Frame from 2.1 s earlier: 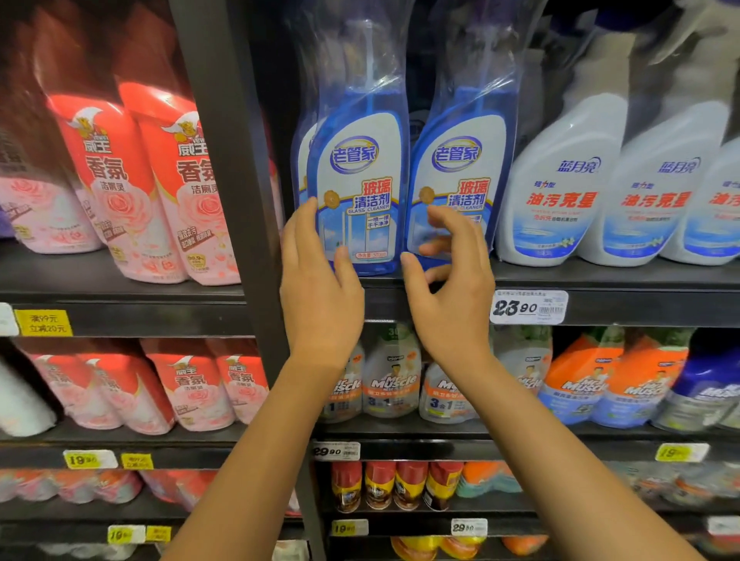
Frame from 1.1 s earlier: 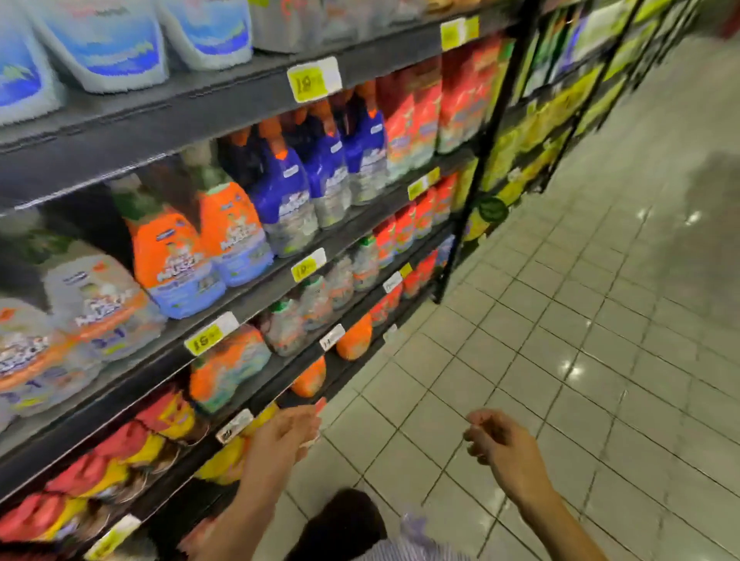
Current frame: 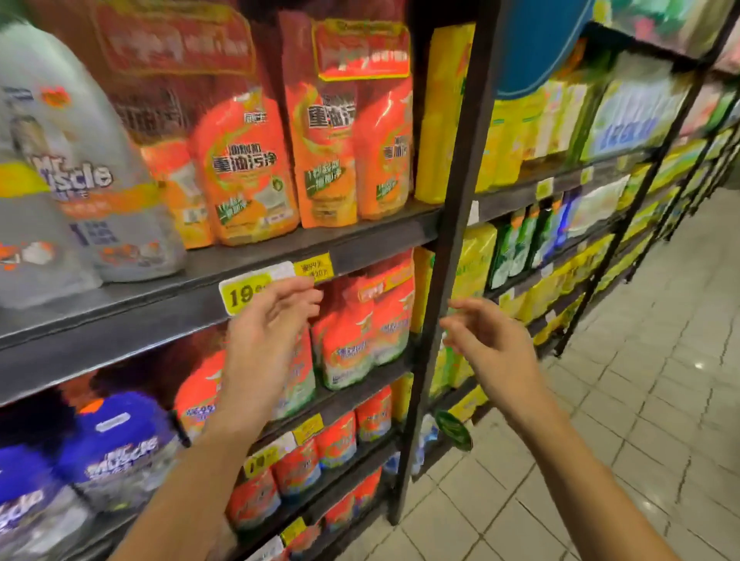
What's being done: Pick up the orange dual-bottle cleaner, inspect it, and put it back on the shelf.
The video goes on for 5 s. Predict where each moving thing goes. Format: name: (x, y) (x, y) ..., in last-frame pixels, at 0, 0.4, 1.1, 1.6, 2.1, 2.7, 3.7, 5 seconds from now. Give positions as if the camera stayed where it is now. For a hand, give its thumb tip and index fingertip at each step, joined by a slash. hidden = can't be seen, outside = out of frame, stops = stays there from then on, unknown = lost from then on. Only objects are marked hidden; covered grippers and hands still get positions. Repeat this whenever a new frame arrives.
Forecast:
orange spray cleaner and refill pack: (350, 125) (350, 125) (354, 118) (370, 128) (376, 209) (391, 283) (411, 267) (434, 175)
left hand: (315, 293)/(320, 277) (318, 160)/(306, 121) (347, 148)/(298, 125) (343, 160)/(283, 93) (362, 245)/(313, 188) (369, 298)/(336, 270) (430, 292)/(384, 278) (571, 290)/(407, 215)
right hand: (446, 312)/(443, 296) (408, 146)/(424, 116) (389, 146)/(396, 130) (406, 162)/(387, 153) (438, 236)/(401, 220) (449, 318)/(402, 290) (483, 269)/(420, 270) (475, 214)/(447, 195)

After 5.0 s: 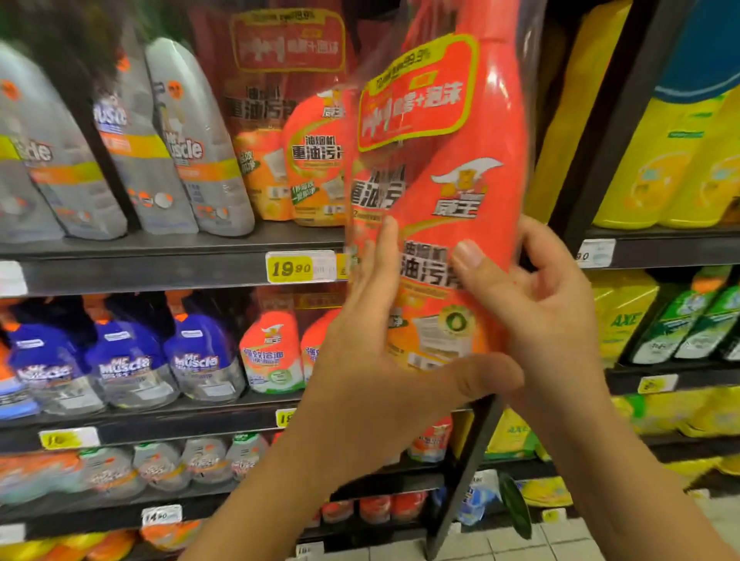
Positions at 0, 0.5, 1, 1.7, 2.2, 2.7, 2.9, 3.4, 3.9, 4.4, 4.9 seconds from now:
orange spray cleaner and refill pack: (437, 191) (356, 221) (380, 240) (390, 242) (397, 218) (392, 180) (389, 180) (377, 171) (477, 233) (438, 233) (455, 121)
left hand: (493, 392)/(407, 232) (340, 344)/(349, 284) (324, 321)/(360, 294) (345, 274)/(357, 274) unknown
right hand: (469, 249)/(464, 219) (453, 248)/(468, 196) (433, 279)/(456, 219) (422, 281)/(469, 207) (455, 210)/(448, 201) (486, 181)/(465, 160) (467, 233)/(457, 190) (352, 389)/(418, 206) (527, 275)/(482, 264) (488, 268)/(473, 251) (501, 125)/(503, 130)

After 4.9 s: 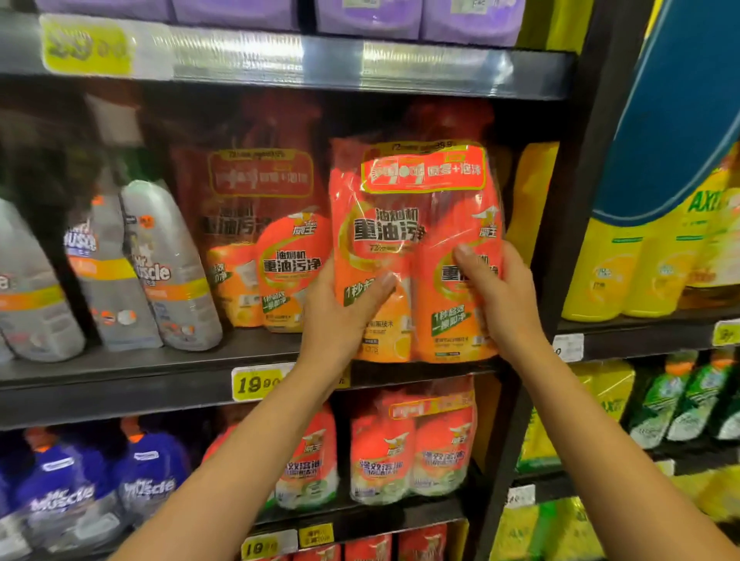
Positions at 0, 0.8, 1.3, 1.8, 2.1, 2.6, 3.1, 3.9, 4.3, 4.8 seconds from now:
orange spray cleaner and refill pack: (416, 241) (423, 226) (424, 222) (422, 240) stops
orange spray cleaner and refill pack: (260, 226) (260, 226) (260, 226) (260, 226) (260, 226) (250, 229) (280, 251) (277, 489) (314, 535) outside
left hand: (391, 275)/(377, 252) (402, 282)/(353, 238) (373, 316)/(348, 266) (209, 314)/(105, 262) (221, 316)/(130, 244) (209, 311)/(120, 249) (180, 302)/(126, 264) (236, 531)/(237, 465) (251, 545)/(254, 487) (306, 446)/(315, 455)
right hand: (458, 247)/(462, 243) (461, 245)/(489, 224) (439, 299)/(484, 260) (283, 292)/(328, 253) (268, 279)/(340, 244) (243, 283)/(309, 254) (288, 300)/(332, 260) (329, 557)/(342, 467) outside/(384, 508) outside/(425, 550)

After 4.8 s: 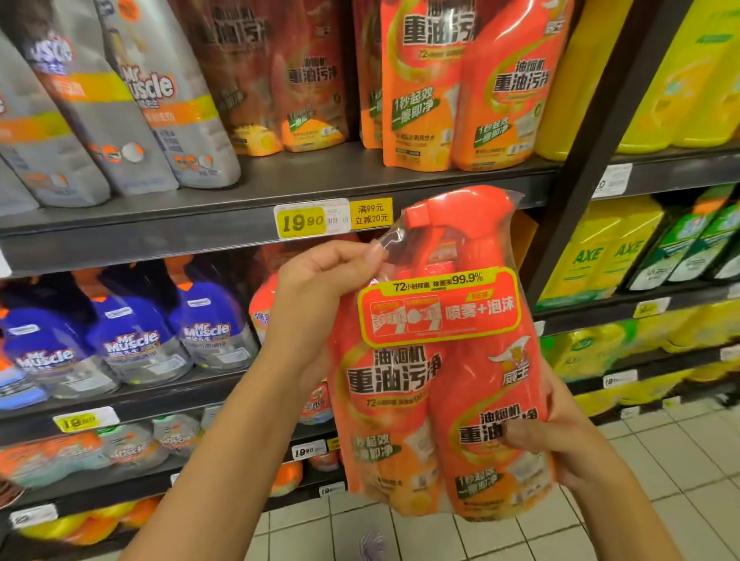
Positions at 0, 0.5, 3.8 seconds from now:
orange spray cleaner and refill pack: (439, 364) (470, 358) (457, 298)
left hand: (379, 252)/(386, 263) (494, 270)/(472, 216) (422, 416)/(453, 356)
right hand: (503, 442)/(479, 345) (510, 456)/(511, 347) (525, 330)/(565, 266)

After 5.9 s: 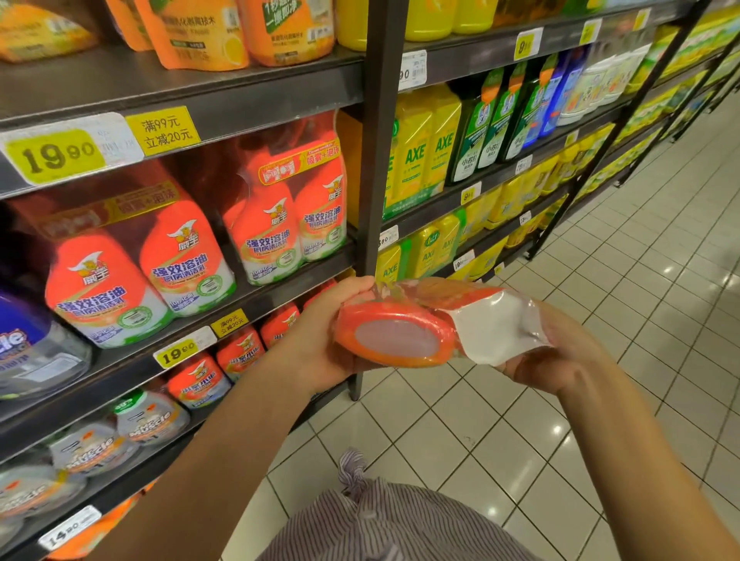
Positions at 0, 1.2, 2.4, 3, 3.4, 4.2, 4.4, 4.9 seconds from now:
orange spray cleaner and refill pack: (439, 324) (349, 173) (404, 177) (125, 96) outside outside outside outside
left hand: (378, 281)/(401, 290) (365, 268)/(330, 214) (334, 253)/(324, 198) (139, 224)/(96, 190) outside outside outside outside
right hand: (478, 305)/(480, 313) (378, 314)/(428, 181) (444, 202)/(396, 170) (220, 111)/(229, 97) outside outside outside outside

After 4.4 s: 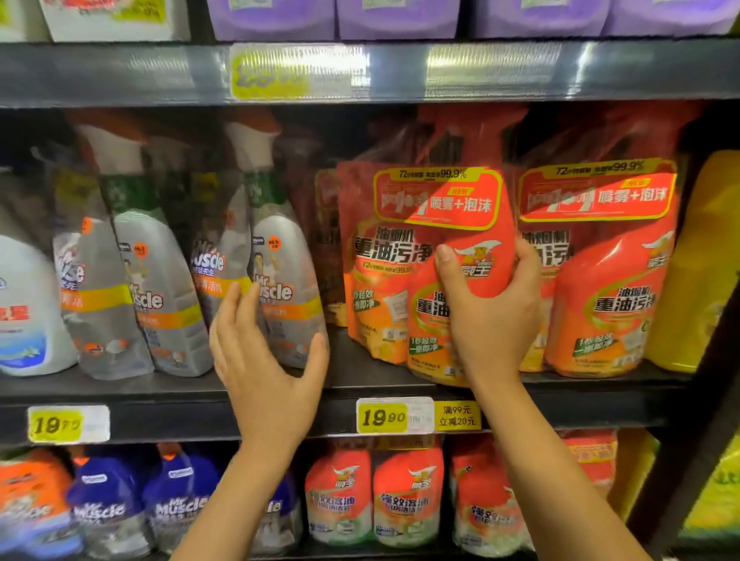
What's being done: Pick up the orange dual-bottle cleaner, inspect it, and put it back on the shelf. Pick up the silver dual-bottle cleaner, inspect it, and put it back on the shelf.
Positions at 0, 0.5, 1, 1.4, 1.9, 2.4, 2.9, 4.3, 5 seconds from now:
orange spray cleaner and refill pack: (430, 254) (387, 251) (380, 247) (379, 281) stops
silver Mr Muscle spray and refill pack: (254, 254) (254, 254) (254, 254) (259, 257) (323, 273) (350, 344) (340, 538) outside outside
left hand: (318, 332)/(253, 286) (333, 344)/(252, 284) (317, 341)/(260, 287) (263, 359)/(217, 304) (257, 347)/(195, 292) (290, 427)/(301, 375) outside outside outside
right hand: (443, 246)/(504, 231) (398, 252)/(457, 229) (356, 282)/(395, 241) (262, 299)/(304, 280) (338, 309)/(352, 297) (383, 375)/(391, 333) outside/(389, 520) outside outside

